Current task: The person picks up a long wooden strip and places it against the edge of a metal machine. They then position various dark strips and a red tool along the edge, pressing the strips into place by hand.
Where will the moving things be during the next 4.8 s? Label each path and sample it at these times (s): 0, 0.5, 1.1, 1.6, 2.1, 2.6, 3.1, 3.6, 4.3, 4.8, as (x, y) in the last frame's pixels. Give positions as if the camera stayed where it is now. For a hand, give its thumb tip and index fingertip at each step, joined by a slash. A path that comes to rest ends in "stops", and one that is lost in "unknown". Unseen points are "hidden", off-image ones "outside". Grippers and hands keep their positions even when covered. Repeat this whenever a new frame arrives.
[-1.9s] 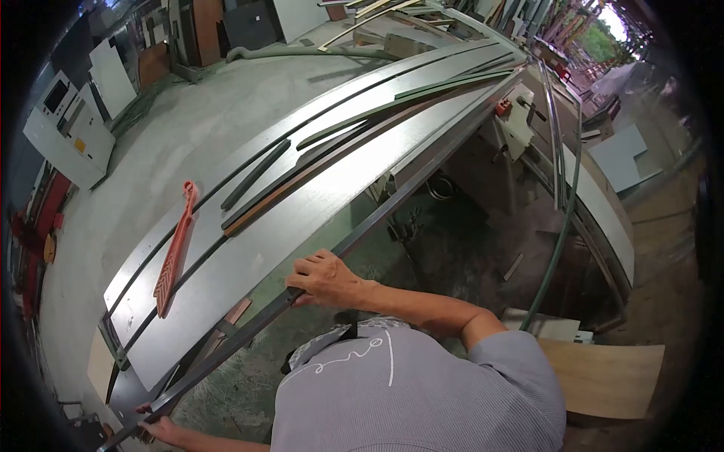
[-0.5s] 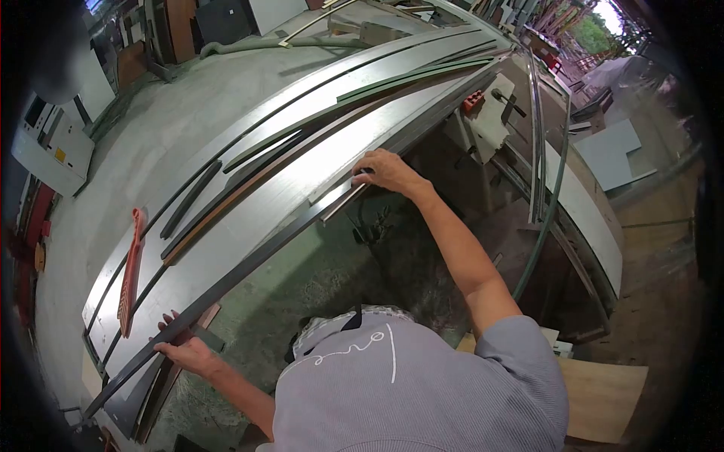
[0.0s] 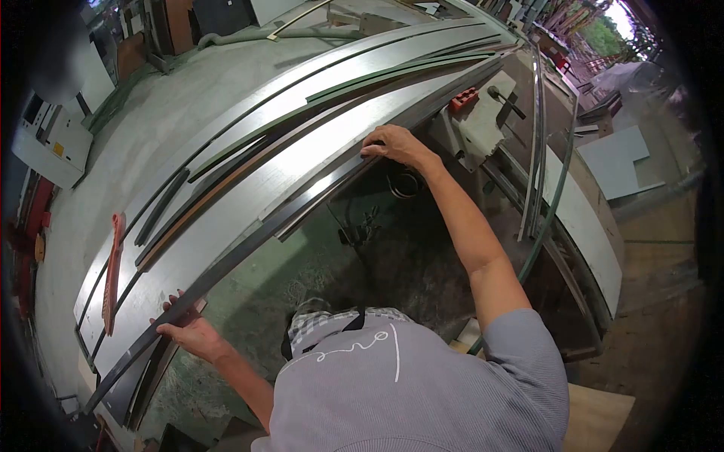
long dark wooden strip: (303, 203) (326, 164) (342, 139) (380, 130) (392, 130) (407, 122) (402, 131) (388, 141) (336, 190) (354, 180)
left hand: (158, 329)/(154, 311) (178, 282)/(174, 266) (197, 247)/(191, 241) (247, 226)/(235, 227) (290, 209)/(271, 214) (335, 173)/(325, 173) (359, 160)/(350, 162) (371, 152)/(363, 153) (193, 354)/(200, 357) (185, 334)/(190, 344)
right hand: (364, 152)/(368, 145) (386, 120)/(389, 121) (399, 100)/(404, 104) (423, 95)/(425, 100) (437, 92)/(438, 95) (454, 82)/(454, 86) (461, 77)/(460, 83) (428, 108)/(419, 96) (415, 130)/(405, 121) (419, 125)/(413, 116)

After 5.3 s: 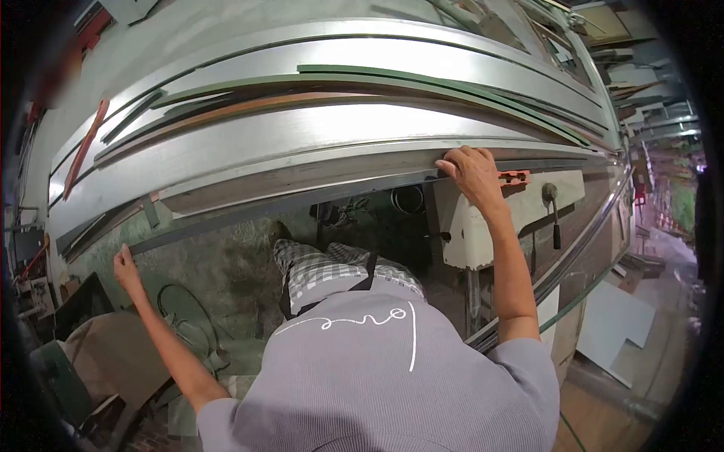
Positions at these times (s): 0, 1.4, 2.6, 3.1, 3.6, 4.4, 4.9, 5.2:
long dark wooden strip: (390, 182) (458, 172) (494, 170) (504, 169) (514, 170) (518, 169) (529, 167) (538, 169)
left hand: (122, 247)/(125, 252) (206, 225)/(205, 231) (339, 198)/(330, 189) (353, 197)/(342, 182) (362, 214)/(360, 188) (362, 198)/(361, 182) (362, 197)/(362, 181) (348, 201)/(350, 187)
right hand: (443, 164)/(452, 162) (534, 155)/(536, 153) (514, 169)/(519, 154) (516, 171)/(517, 160) (515, 171)/(513, 162) (520, 160)/(516, 158) (541, 173)/(540, 158) (539, 173)/(540, 159)

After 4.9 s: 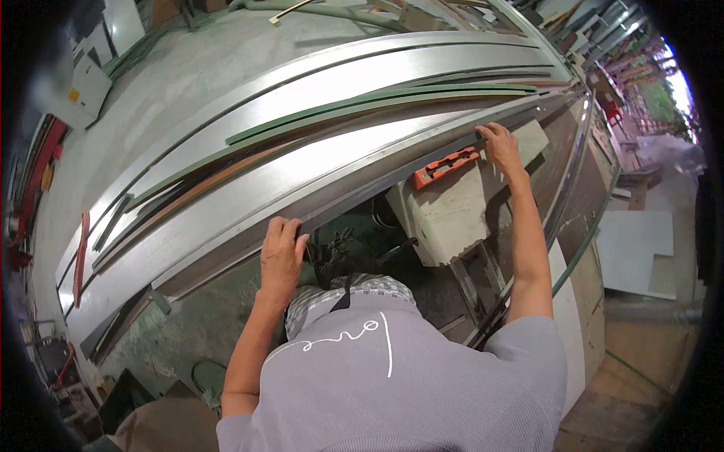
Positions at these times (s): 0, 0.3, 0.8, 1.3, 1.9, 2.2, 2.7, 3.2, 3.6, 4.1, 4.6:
long dark wooden strip: (458, 145) (469, 141) (464, 140) (479, 135) (476, 138) (473, 138) (476, 137) (485, 130) stops
left hand: (303, 238)/(298, 224) (293, 246)/(289, 233) (286, 253)/(282, 240) (291, 253)/(287, 239) (306, 236)/(303, 224) (308, 237)/(304, 225) (307, 240)/(304, 228) (321, 227)/(319, 215) (326, 219)/(324, 207) (330, 216)/(328, 203) (336, 218)/(334, 203)
right hand: (484, 142)/(477, 128) (483, 143)/(477, 129) (481, 143)/(473, 131) (489, 139)/(480, 126) (498, 134)/(488, 124) (496, 138)/(490, 124) (495, 135)/(489, 123) (503, 131)/(498, 118) stops

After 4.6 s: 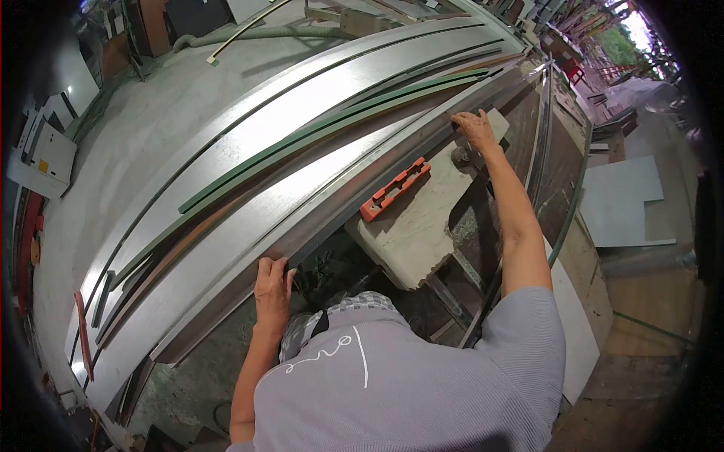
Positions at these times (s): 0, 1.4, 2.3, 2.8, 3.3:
long dark wooden strip: (434, 140) (441, 131) (437, 136) (407, 114) (373, 98)
left hand: (291, 273)/(285, 260) (356, 212)/(361, 196) (399, 196)/(389, 197) (392, 145)/(384, 142) (348, 122)/(341, 118)
right hand: (462, 131)/(454, 117) (448, 140)/(437, 126) (449, 135)/(438, 123) (196, 278)/(175, 252) (413, 86)/(409, 80)

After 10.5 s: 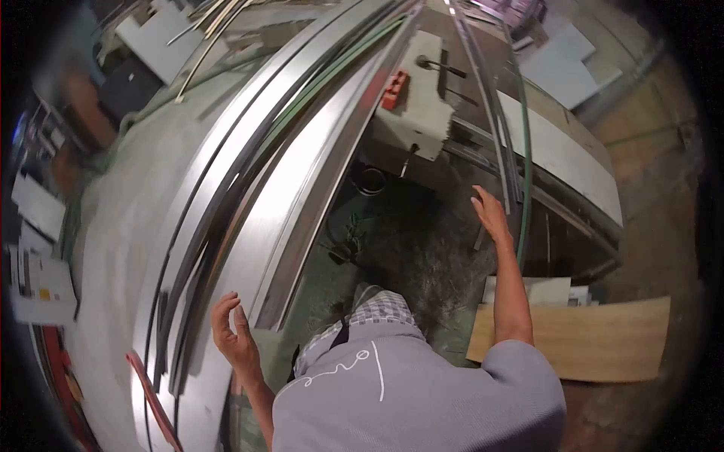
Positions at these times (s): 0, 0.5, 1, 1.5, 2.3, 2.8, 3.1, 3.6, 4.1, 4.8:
long dark wooden strip: (484, 90) (500, 79) (516, 64) (375, 69) (243, 233) (239, 347) (286, 346) (329, 386) (261, 432) (258, 443)
left hand: (240, 308)/(239, 301) (370, 219)/(369, 213) (449, 151)/(438, 122) (360, 100)/(358, 85) outside outside/(165, 433) outside outside outside outside
right hand: (477, 198)/(479, 186) (511, 203)/(522, 195) (531, 161)/(533, 145) (455, 180)/(450, 121) (329, 130)/(318, 116) (253, 342)/(229, 330) (323, 290)/(291, 260) (357, 304)/(349, 278) (275, 409)/(263, 390) (285, 392)/(275, 379)

